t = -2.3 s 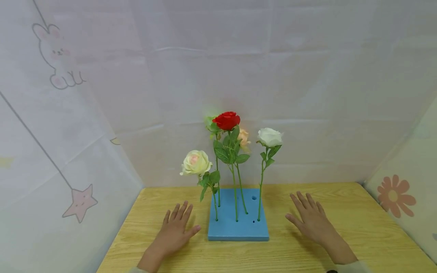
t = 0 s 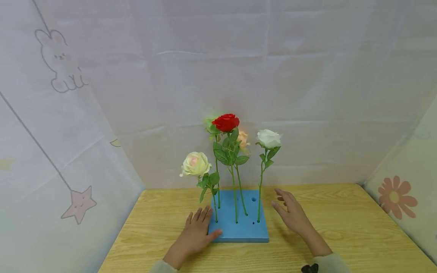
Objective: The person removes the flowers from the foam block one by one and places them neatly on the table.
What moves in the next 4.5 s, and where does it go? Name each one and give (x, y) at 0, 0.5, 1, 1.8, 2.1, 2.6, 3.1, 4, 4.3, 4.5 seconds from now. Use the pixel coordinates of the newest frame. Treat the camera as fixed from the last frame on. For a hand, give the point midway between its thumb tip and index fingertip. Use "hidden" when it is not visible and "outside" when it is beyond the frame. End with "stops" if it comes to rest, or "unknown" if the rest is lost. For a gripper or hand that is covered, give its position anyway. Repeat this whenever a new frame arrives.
right hand: (268, 196) (264, 194) (261, 193) (257, 190) (255, 191) (251, 191) (250, 193) (251, 192) stops

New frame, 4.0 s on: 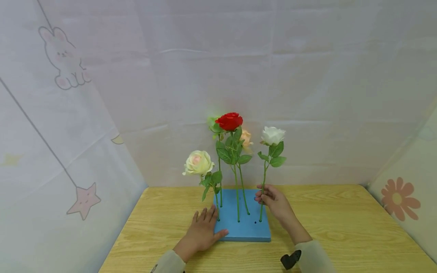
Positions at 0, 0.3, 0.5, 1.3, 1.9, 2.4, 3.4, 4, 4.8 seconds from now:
white rose: (266, 165) (266, 164) (268, 162) (274, 165) (280, 170) (285, 177) (291, 195) (297, 202) (299, 209)
right hand: (253, 191) (254, 190) (255, 188) (264, 191) (272, 195) (279, 200) (293, 216) (299, 223) (302, 228)

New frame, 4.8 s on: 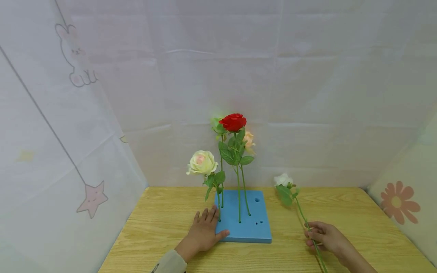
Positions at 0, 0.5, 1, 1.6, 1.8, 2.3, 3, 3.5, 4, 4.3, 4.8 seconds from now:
white rose: (300, 211) (300, 215) (300, 217) stops
right hand: (303, 229) (302, 232) (302, 232) (301, 235) (301, 234) (300, 235) (297, 230) (289, 225) (281, 218) (277, 214) (270, 209)

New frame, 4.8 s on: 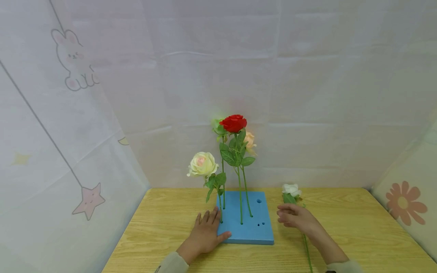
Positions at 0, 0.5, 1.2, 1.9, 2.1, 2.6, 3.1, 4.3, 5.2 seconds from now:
red rose: (238, 162) (238, 162) (238, 162) (238, 162) (238, 162) (238, 162) (238, 162) (239, 163) (245, 155)
right hand: (272, 210) (263, 205) (252, 199) (245, 196) (243, 195) (239, 192) (235, 190) (233, 189) (237, 184)

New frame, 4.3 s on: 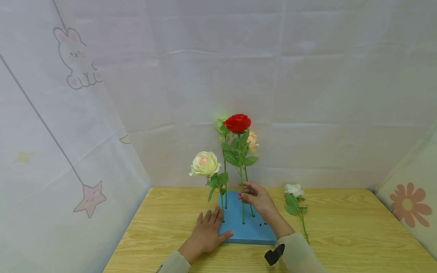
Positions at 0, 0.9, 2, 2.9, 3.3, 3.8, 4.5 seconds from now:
red rose: (241, 162) (247, 155) (268, 161) (286, 169) (295, 176) (305, 186) (322, 196)
right hand: (235, 189) (239, 183) (259, 186) (277, 193) (288, 198) (302, 205) (320, 215)

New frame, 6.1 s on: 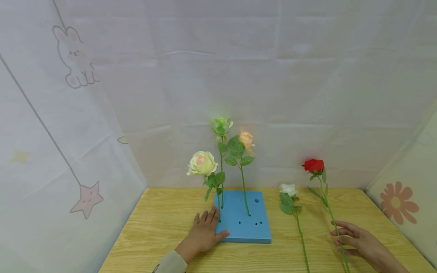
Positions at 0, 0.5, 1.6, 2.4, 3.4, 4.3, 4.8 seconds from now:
red rose: (330, 210) (329, 214) (328, 223) (324, 224) stops
right hand: (331, 230) (331, 235) (329, 241) (326, 242) (315, 221) (287, 207) (274, 204)

